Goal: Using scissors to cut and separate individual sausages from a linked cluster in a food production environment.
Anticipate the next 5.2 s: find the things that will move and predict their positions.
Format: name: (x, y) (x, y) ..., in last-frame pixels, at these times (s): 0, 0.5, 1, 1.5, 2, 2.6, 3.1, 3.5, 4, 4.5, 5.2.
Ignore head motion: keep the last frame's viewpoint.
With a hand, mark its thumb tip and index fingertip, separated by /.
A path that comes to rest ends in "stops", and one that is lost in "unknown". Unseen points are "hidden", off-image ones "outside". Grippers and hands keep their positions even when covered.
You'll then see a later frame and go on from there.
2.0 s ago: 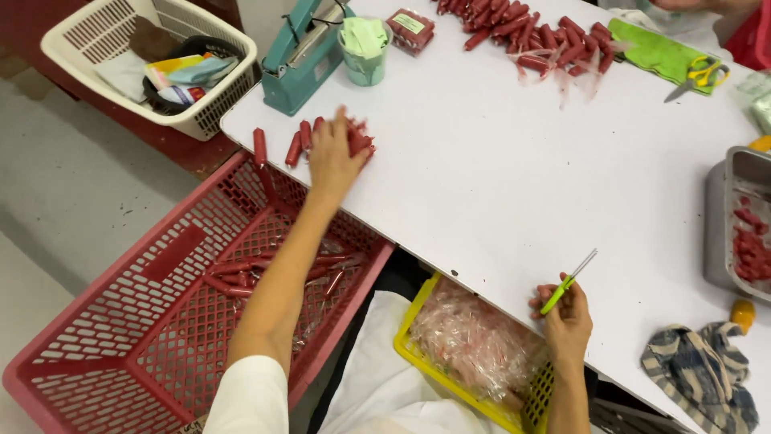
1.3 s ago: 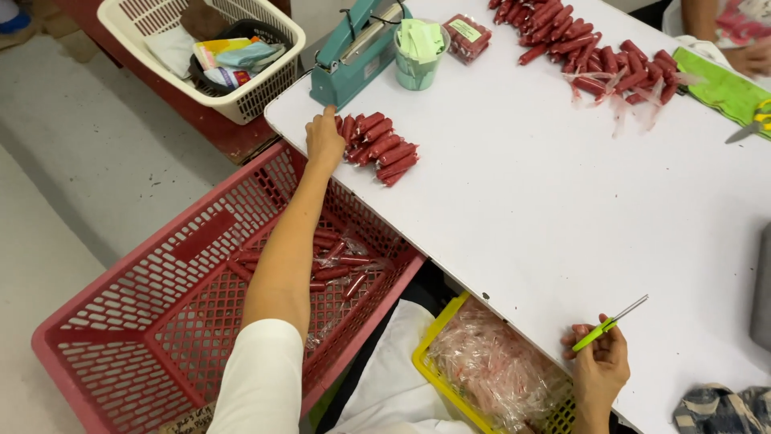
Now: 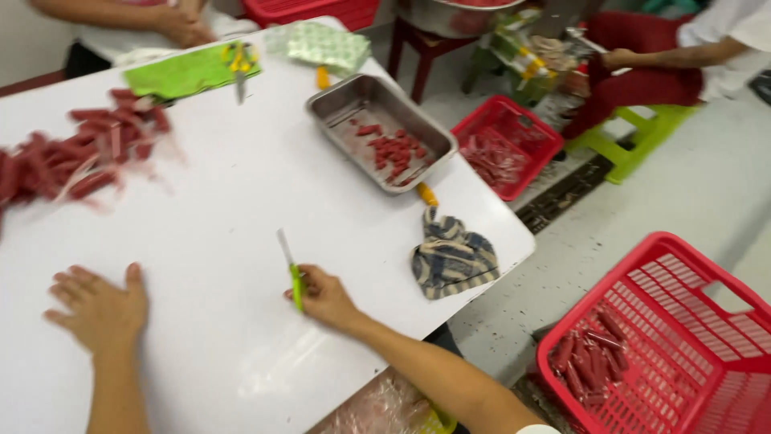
green-handled scissors: (294, 276) (304, 259) (301, 287) (297, 298) (306, 281) (302, 290) (301, 298) (301, 297) (300, 292) (302, 301) (298, 302)
left hand: (131, 267)/(69, 271) (264, 252)/(238, 230) (298, 324)/(278, 294) (300, 355)/(283, 325) outside/(375, 408) outside outside outside outside outside outside
right hand: (287, 297)/(292, 274) (291, 269)/(302, 253) (292, 305)/(299, 283) (291, 317)/(297, 293) (306, 298)/(302, 278) (300, 307)/(297, 291) (303, 312)/(295, 300) (305, 310)/(294, 297) (307, 309)/(296, 294) (296, 319)/(297, 294) (303, 320)/(292, 296)

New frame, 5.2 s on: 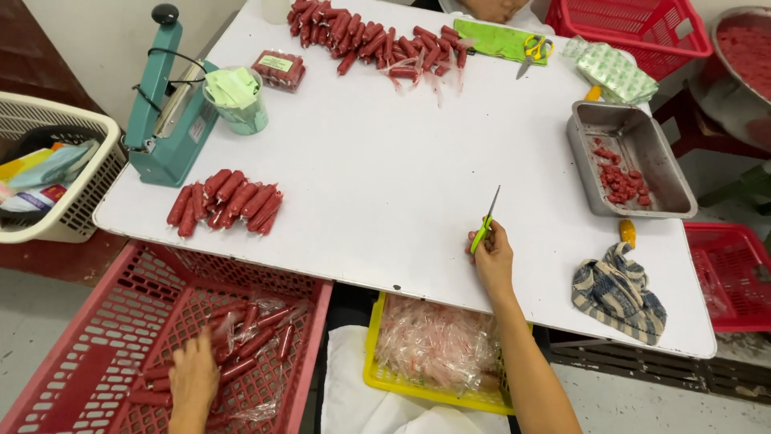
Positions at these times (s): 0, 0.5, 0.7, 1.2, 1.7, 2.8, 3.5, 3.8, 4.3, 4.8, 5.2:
green-handled scissors: (484, 227) (485, 227) (485, 227) (487, 229) (484, 226) (485, 225) (484, 227) (492, 227) (456, 314) (454, 401) (469, 403)
bunch of red sausages: hidden hidden hidden hidden (263, 306) (253, 324) (285, 327) (291, 336) (257, 339) (399, 355) (419, 361)
left hand: (204, 360)/(205, 327) (226, 381)/(209, 351) (201, 355)/(178, 352) (194, 360)/(178, 344) (265, 322)/(267, 308) (269, 337)/(253, 324) (300, 340)/(284, 318) (303, 338)/(296, 330) (266, 334)/(255, 320) (402, 365)/(407, 326) (431, 374)/(439, 335)
right hand: (478, 241)/(483, 220) (477, 239)/(485, 221) (478, 240)/(486, 221) (478, 238)/(485, 223) (472, 236)/(480, 224) (477, 239)/(480, 224) (473, 237)/(480, 225) (478, 233)/(488, 221) (449, 329)/(457, 293) (451, 426)/(452, 390) (467, 426)/(467, 391)

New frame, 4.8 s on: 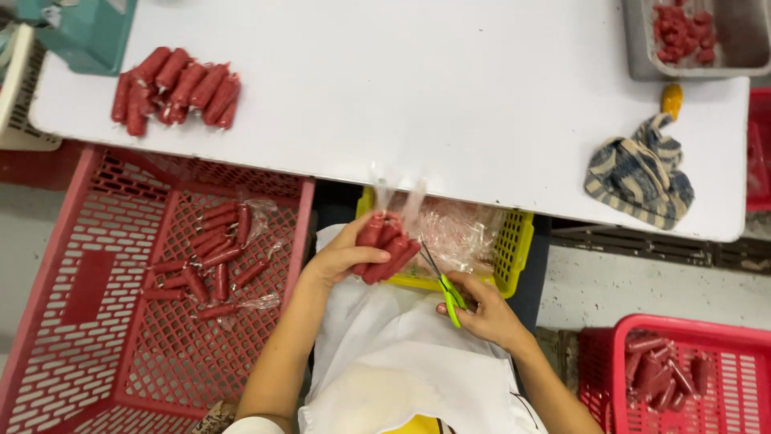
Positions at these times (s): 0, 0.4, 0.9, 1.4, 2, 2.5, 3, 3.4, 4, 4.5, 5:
green-handled scissors: (446, 287) (460, 288) (457, 281) (458, 285) (458, 283) (459, 284) (458, 281) (457, 284) (460, 280) (467, 299) (465, 290)
bunch of red sausages: (385, 247) (407, 252) (409, 258) (410, 266) (413, 270) (412, 271) (410, 269) (414, 269) (415, 271) (408, 257) (406, 260)
left hand: (388, 257)/(395, 217) (418, 264)/(429, 225) (418, 258)/(432, 234) (420, 271)/(434, 236) (421, 279)/(443, 234) (421, 279)/(443, 236) (419, 276)/(439, 236) (427, 281)/(451, 240) (427, 281)/(446, 244) (417, 265)/(438, 224) (412, 263)/(436, 228)
right hand: (442, 308)/(444, 277) (457, 308)/(458, 277) (456, 301)/(456, 272) (457, 301)/(457, 272) (453, 303)/(450, 271) (454, 303)/(451, 273) (452, 299)/(450, 269) (453, 302)/(453, 269) (457, 294)/(455, 264) (463, 316)/(459, 286) (460, 309)/(458, 282)

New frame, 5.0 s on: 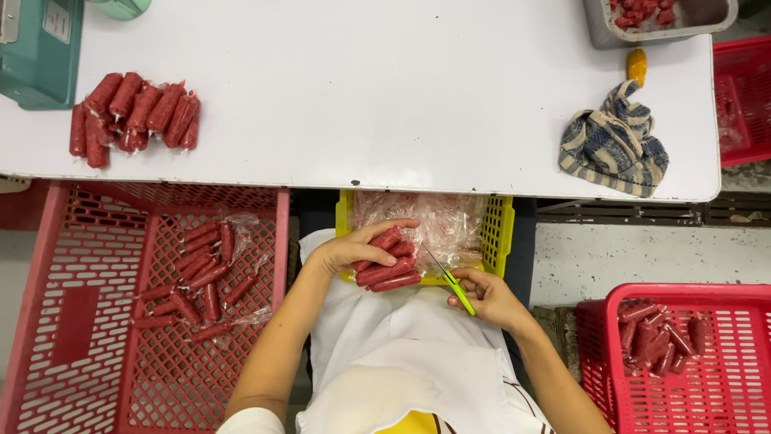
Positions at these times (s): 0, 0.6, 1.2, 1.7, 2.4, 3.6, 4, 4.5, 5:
green-handled scissors: (452, 282) (456, 256) (462, 249) (457, 248) (460, 218) (498, 132) (492, 131) stops
bunch of red sausages: (388, 260) (362, 128) (369, 109) (366, 109) stops
left hand: (393, 263)/(415, 224) (354, 126)/(374, 107) (372, 107)/(370, 87) (369, 106)/(366, 87) stops
right hand: (449, 302)/(445, 275) (449, 268)/(457, 244) (456, 264)/(457, 241) (449, 264)/(454, 240) (461, 236)/(450, 208) (487, 144)/(498, 120) (478, 145)/(496, 121) stops

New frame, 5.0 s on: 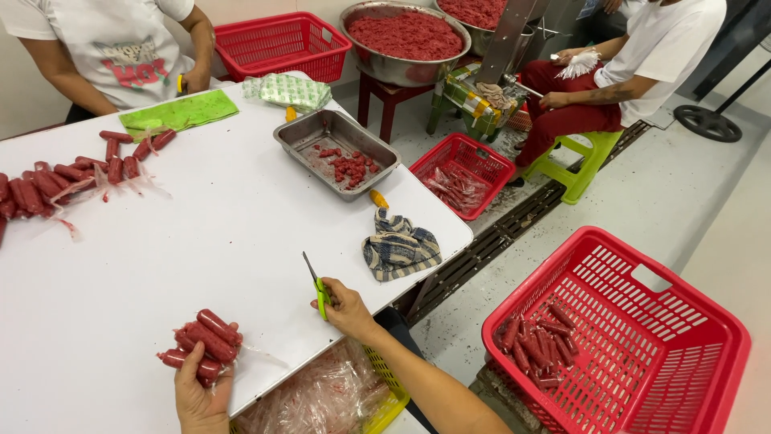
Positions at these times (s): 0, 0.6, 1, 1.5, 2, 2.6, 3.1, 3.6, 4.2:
green-handled scissors: (319, 289) (322, 289) (324, 284) (322, 288) (320, 289) (321, 290) (324, 285) (322, 274) (282, 224)
left hand: (202, 342)/(194, 326) (200, 343)/(196, 326) (199, 345)/(191, 329) (200, 344)/(196, 328) (199, 345)/(193, 329) (200, 344)/(193, 328) (200, 345)/(193, 329) (179, 353)/(191, 332) (172, 355)/(191, 327)
right hand: (314, 305)/(318, 280) (318, 302)/(316, 278) (321, 300)/(320, 278) (316, 304)/(317, 280) (316, 305)/(318, 280) (318, 305)/(318, 281) (323, 303)/(319, 278) (312, 278)/(310, 278) (286, 246)/(263, 231)

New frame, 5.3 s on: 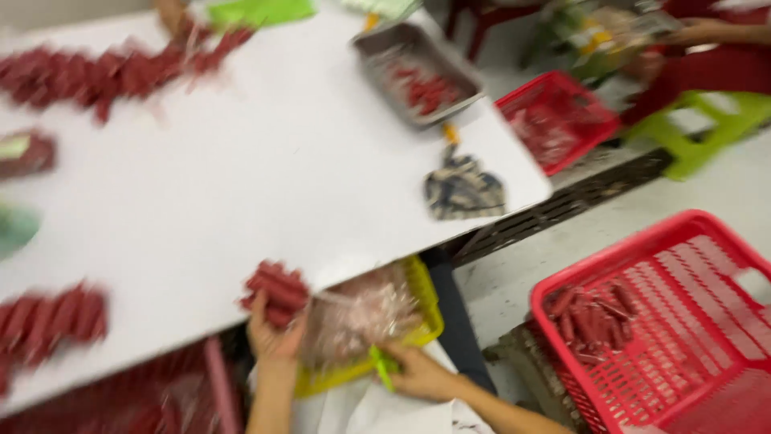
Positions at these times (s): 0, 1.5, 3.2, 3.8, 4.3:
green-handled scissors: (378, 359) (366, 350) (310, 230) (300, 214) (295, 212)
bunch of red sausages: (276, 293) (294, 331) (105, 287) (77, 303) (77, 303)
left hand: (263, 292)/(272, 271) (293, 326)/(294, 305) (124, 277)/(116, 277) (124, 374)/(97, 371) outside
right hand: (376, 376)/(367, 339) (371, 369)/(357, 358) (308, 247)/(309, 226) (301, 229)/(297, 212) (297, 227)/(297, 210)

